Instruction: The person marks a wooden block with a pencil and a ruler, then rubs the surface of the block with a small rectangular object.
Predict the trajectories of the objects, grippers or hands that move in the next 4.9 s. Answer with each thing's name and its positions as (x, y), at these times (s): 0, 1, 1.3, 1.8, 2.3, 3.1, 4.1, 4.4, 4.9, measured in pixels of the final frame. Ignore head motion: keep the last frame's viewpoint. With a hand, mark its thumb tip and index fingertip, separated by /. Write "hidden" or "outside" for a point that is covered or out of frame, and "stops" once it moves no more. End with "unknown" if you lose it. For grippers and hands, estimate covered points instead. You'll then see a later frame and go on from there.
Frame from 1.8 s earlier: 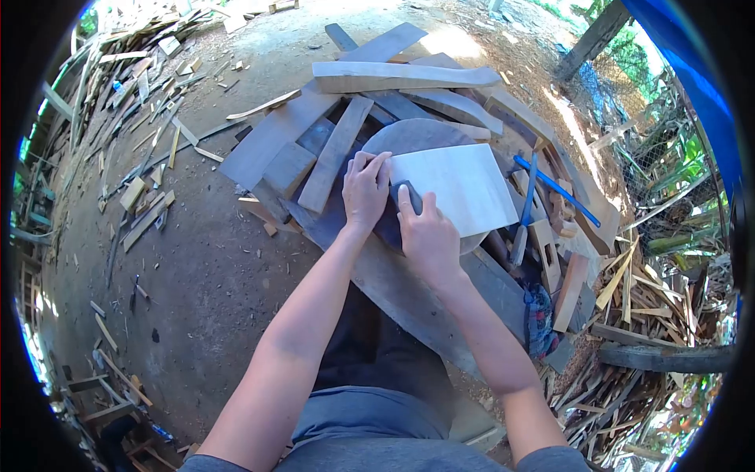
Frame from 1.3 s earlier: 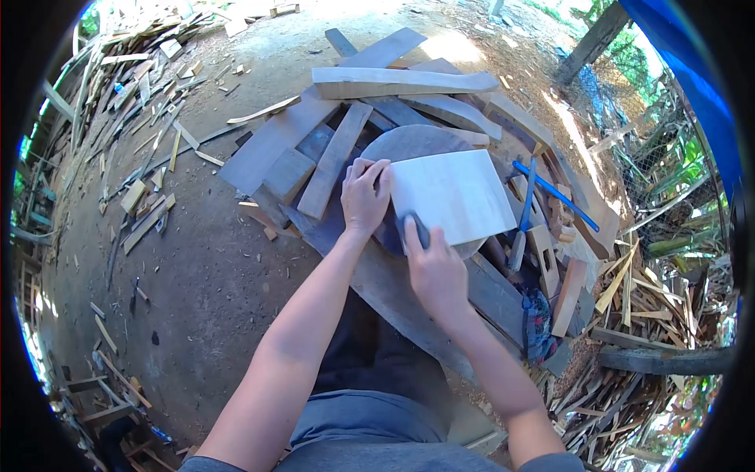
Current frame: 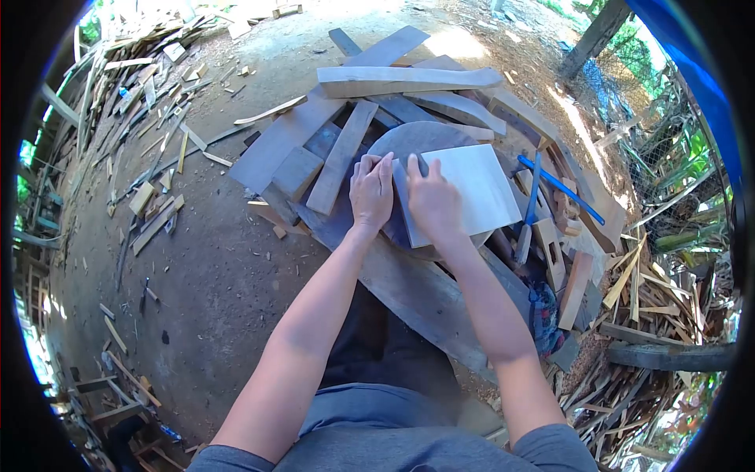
small dark sanding block: (418, 169) (432, 168) (450, 232) (453, 209) (458, 190) (451, 164) (443, 201) (438, 219) (432, 247)
left hand: (386, 160)/(392, 156) (405, 171)/(391, 156) (403, 162)/(395, 161) (405, 160)/(406, 156) (411, 159)/(406, 158) (407, 156)/(402, 158) (402, 154)/(402, 157) (399, 154)/(400, 156) (396, 152)/(397, 155)
right hand: (417, 188)/(417, 163) (429, 183)/(430, 158) (449, 249)/(448, 220) (450, 230)/(454, 202) (454, 209)/(460, 184) (443, 178)/(450, 155) (441, 217)/(443, 191) (442, 238)/(440, 209) (437, 267)/(432, 238)

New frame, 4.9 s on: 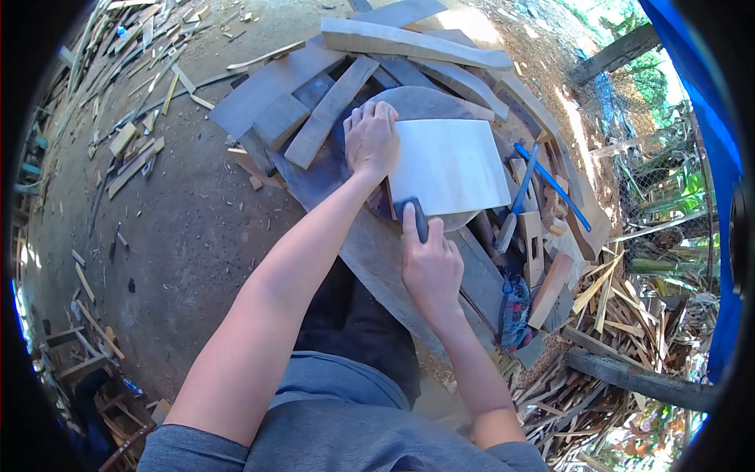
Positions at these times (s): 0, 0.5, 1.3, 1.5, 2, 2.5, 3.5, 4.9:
small dark sanding block: (413, 218) (432, 169) (415, 161) (412, 188) (421, 196) (447, 178) (465, 134) (439, 222)
left hand: (390, 113)/(390, 117) (404, 120)/(399, 119) (386, 103)/(389, 110) (379, 101)/(388, 108) (421, 122)/(410, 122) (420, 128)/(414, 129) (421, 130)/(421, 131) (407, 117)/(411, 116)
right hand: (414, 241)/(414, 209) (428, 189)/(434, 163) (416, 183)/(416, 155) (417, 206)/(416, 176) (418, 217)/(422, 191) (445, 196)/(449, 170) (455, 140)/(466, 122) (436, 243)/(440, 212)

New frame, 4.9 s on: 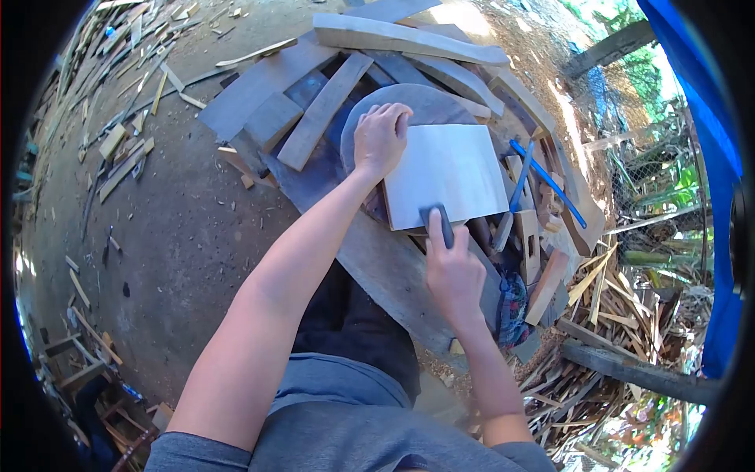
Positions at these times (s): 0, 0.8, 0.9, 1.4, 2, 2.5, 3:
small dark sanding block: (438, 224) (463, 194) (458, 219) (455, 220) (474, 215) (462, 223) (463, 202)
left hand: (403, 117)/(408, 115) (439, 147)/(439, 137) (447, 155)/(445, 138) (448, 148)/(444, 120) (454, 150)/(457, 132) (442, 143)/(437, 132) (442, 141)/(438, 130)
right hand: (435, 245)/(438, 214) (457, 208)/(467, 187) (451, 236)/(461, 211) (449, 241)/(459, 214) (470, 232)/(478, 206) (457, 241)/(466, 213) (459, 218)/(465, 192)

